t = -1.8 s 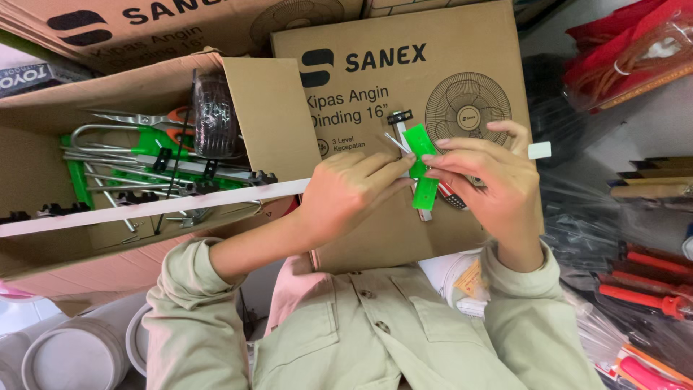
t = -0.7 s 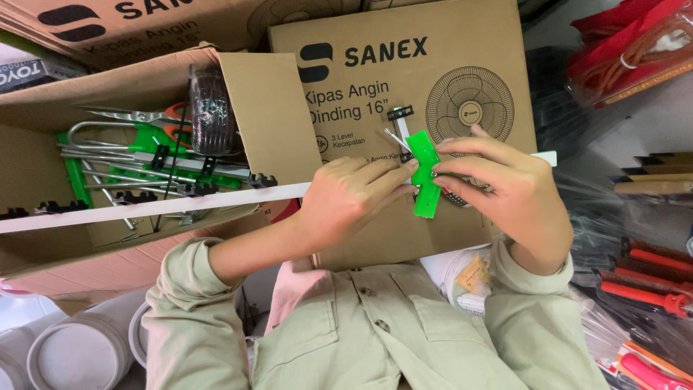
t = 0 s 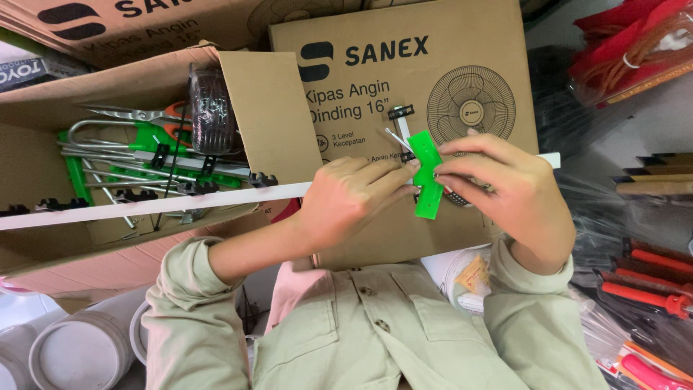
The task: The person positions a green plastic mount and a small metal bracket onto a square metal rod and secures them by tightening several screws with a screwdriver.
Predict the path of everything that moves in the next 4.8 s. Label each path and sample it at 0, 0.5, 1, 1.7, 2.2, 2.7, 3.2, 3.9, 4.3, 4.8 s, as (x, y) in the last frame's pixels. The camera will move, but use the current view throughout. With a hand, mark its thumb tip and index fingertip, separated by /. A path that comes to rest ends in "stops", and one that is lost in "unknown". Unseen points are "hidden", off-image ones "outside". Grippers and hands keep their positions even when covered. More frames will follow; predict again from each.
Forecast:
long square metal rod with black clips: (271, 192) (271, 193) (271, 193) (270, 177) (278, 176) (271, 166) stops
green plastic Y-shaped mount: (428, 173) (430, 175) (431, 175) (435, 155) (439, 157) (434, 139) stops
red and white screwdriver: (452, 195) (452, 195) (452, 195) (452, 195) (465, 184) (465, 217) stops
left hand: (408, 197)/(414, 165) (408, 197)/(413, 168) (407, 198)/(413, 167) (411, 174)/(413, 141) (402, 174)/(429, 147) (388, 154)/(426, 128) (389, 158)/(426, 128) (389, 158)/(427, 127) (397, 159)/(425, 128) (399, 163)/(421, 130)
right hand: (445, 180)/(444, 162) (443, 197)/(442, 160) (444, 202)/(442, 162) (448, 217)/(477, 178) (449, 197)/(464, 178) (435, 232)/(455, 211) (433, 229)/(451, 209) (430, 229)/(448, 210) (432, 236)/(438, 218) (424, 239)/(439, 218)

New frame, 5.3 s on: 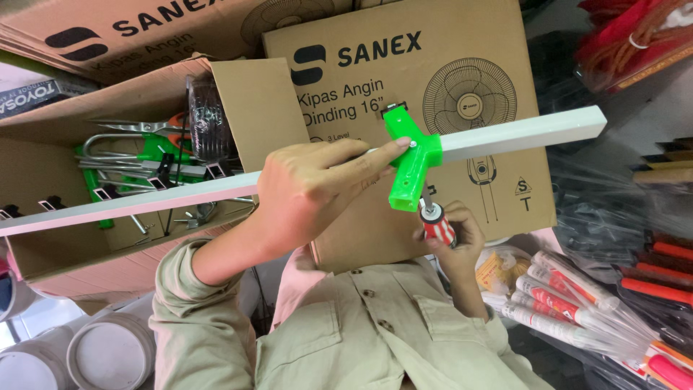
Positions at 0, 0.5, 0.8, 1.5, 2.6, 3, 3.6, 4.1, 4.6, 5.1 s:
long square metal rod with black clips: (251, 183) (253, 182) (254, 184) (252, 184) (251, 181) (250, 183) (242, 181) (242, 183) (224, 191) (196, 197)
green plastic Y-shaped mount: (415, 153) (417, 152) (418, 153) (419, 153) (413, 149) (415, 151) (411, 147) (410, 148) (406, 144) (395, 143)
red and white screwdriver: (434, 219) (434, 217) (432, 220) (435, 219) (431, 219) (429, 217) (429, 206) (427, 202) (423, 194) (425, 183)
left hand: (380, 173)/(401, 141) (383, 171)/(402, 142) (382, 175)/(404, 145) (383, 173)/(405, 143) (370, 170)/(398, 136) (371, 173)/(398, 140) (377, 168)/(395, 135) (377, 169)/(397, 136) (372, 168)/(394, 134) (366, 160)/(385, 129)
right hand: (432, 236)/(437, 216) (432, 232)/(433, 214) (423, 248)/(437, 210) (443, 234)/(431, 217) (443, 233)/(427, 218) (427, 232)/(431, 215) (431, 220)/(425, 198) (429, 212)/(421, 193) (426, 203)/(418, 187) (420, 192)/(424, 180)

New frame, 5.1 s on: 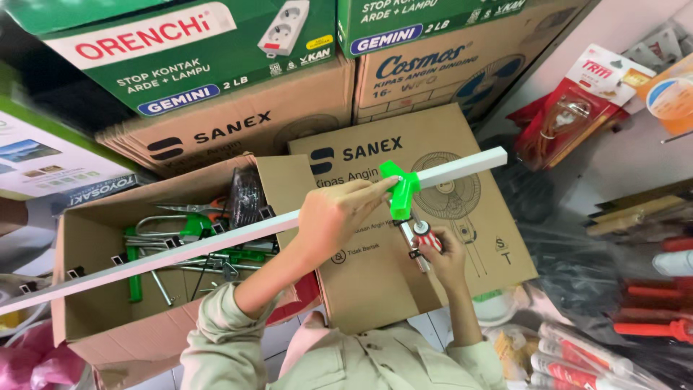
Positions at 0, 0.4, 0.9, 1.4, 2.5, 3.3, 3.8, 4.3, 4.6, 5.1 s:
long square metal rod with black clips: (271, 226) (268, 218) stops
red and white screwdriver: (424, 233) (426, 231) (420, 236) (422, 235) (424, 236) (420, 236) (422, 234) (420, 235) (416, 245) (419, 249)
left hand: (383, 200)/(395, 178) (382, 196)/(395, 175) (381, 197)/(396, 176) (378, 197)/(395, 175) (385, 195)/(399, 173) (383, 194)/(396, 173) (383, 194)/(396, 172) (384, 194)/(397, 172) (377, 190)/(392, 167) (377, 188)/(390, 164)
right hand: (421, 241)/(424, 232) (421, 245)/(430, 226) (417, 248)/(419, 238) (418, 244)/(423, 229) (412, 253)/(428, 236) (410, 249)/(422, 234) (413, 244)/(427, 227) (408, 250)/(427, 231) (431, 252)/(412, 246) (416, 262)/(414, 250)

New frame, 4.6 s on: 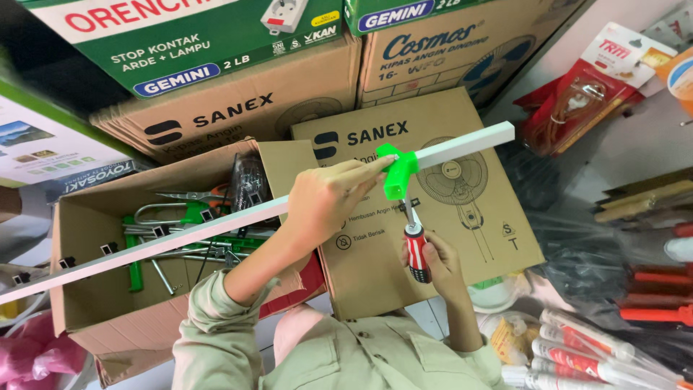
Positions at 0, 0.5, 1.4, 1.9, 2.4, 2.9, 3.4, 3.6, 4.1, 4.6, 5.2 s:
long square metal rod with black clips: (269, 209) (266, 212) (267, 219) (266, 220) (266, 218) (268, 217) (264, 216) (264, 216) (266, 222) stops
green plastic Y-shaped mount: (398, 168) (396, 168) (398, 181) (397, 182) (397, 180) (397, 180) (393, 176) (394, 177) (397, 186) stops
red and white screwdriver: (415, 238) (417, 242) (411, 247) (409, 245) (412, 247) (413, 252) (414, 255) (416, 256) (404, 252) (412, 258) (381, 231)
left hand: (375, 183)/(389, 159) (375, 181)/(388, 156) (375, 199)/(386, 172) (377, 201)/(386, 180) (374, 197)/(387, 175) (374, 193)/(381, 171) (374, 188)/(378, 165) (374, 189)/(381, 167) (372, 200)/(381, 180) (380, 202)/(388, 180) (378, 205)/(396, 178)
right hand: (430, 244)/(410, 240) (416, 255)/(413, 243) (427, 248)/(399, 245) (405, 256)/(406, 241) (425, 253)/(397, 248) (417, 273)/(408, 246) (433, 261)/(405, 268) (431, 253)/(417, 278) (409, 257)/(401, 245) (423, 247)/(401, 262) (380, 243)/(382, 219)

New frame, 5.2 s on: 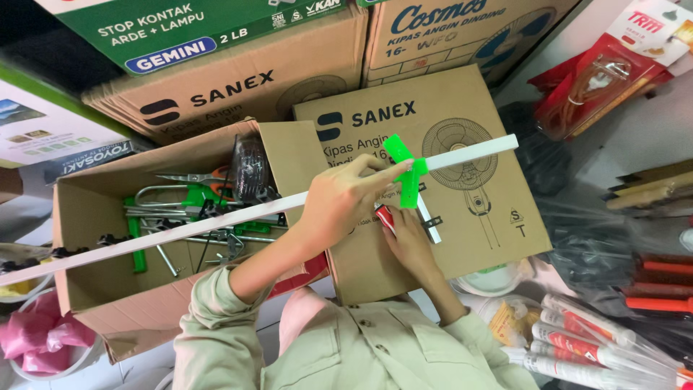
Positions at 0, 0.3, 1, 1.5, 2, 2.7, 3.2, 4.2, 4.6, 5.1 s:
long square metal rod with black clips: (271, 207) (269, 211) (268, 219) (269, 222) (226, 220) (188, 230) (208, 252) (115, 240) (60, 244) (39, 240)
green plastic Y-shaped mount: (409, 170) (409, 175) (412, 183) (417, 187) (406, 182) (385, 184) (444, 202) (304, 182) (247, 189) (223, 182)
short square metal rod with black clips: hidden hidden hidden hidden hidden hidden (197, 223) (197, 223) (197, 223) (245, 218)
left hand: (388, 191)/(408, 163) (393, 192)/(399, 154) (391, 201)/(395, 171) (392, 206)/(397, 175) (344, 206)/(330, 188) (312, 214)/(312, 194) (340, 220)/(353, 205) (116, 231)/(119, 205) (84, 222)/(81, 218) (66, 216)/(61, 210)
right hand: (384, 229)/(388, 205) (379, 231)/(385, 205) (421, 187)/(422, 177) (433, 213)/(425, 167) (434, 187)/(435, 169) (413, 184)/(418, 164) (475, 209)/(473, 201) (344, 182)/(348, 171) (304, 224)/(320, 202) (266, 221)/(268, 218)

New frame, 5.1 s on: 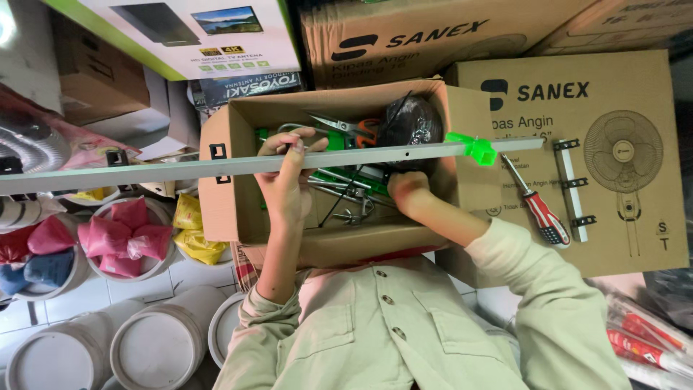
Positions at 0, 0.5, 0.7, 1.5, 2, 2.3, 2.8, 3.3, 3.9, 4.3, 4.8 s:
long square metal rod with black clips: (271, 164) (289, 149) (295, 144) (350, 129) (373, 145) (413, 147) (502, 173) (517, 181) (511, 189) (498, 184) (518, 179)
green plastic Y-shaped mount: (476, 149) (490, 116) (494, 101) (547, 102) (590, 133) (622, 148) (688, 172) (685, 182) outside (674, 157) outside
short square metal rod with black clips: (388, 179) (390, 196) (451, 187) (495, 206) (525, 154) (631, 218) outside outside outside (662, 255) (656, 252)
left hand: (299, 145)/(294, 138) (296, 132)/(289, 126) (296, 127)/(289, 121) (356, 112)/(349, 106) (395, 125)/(392, 121) (414, 130)/(409, 125) (472, 159)/(459, 151) (484, 169)/(468, 166) (475, 188)/(462, 185) (454, 187)/(439, 199) (469, 199)/(457, 204)
right hand: (399, 186)/(399, 183) (441, 203)/(437, 188) (466, 212)/(465, 193) (459, 268)/(472, 253) (482, 200)/(504, 203) (593, 259)/(564, 272) (678, 290)/(642, 285) outside (669, 287)/(687, 286) (617, 293)/(617, 278) (615, 287)/(608, 278)

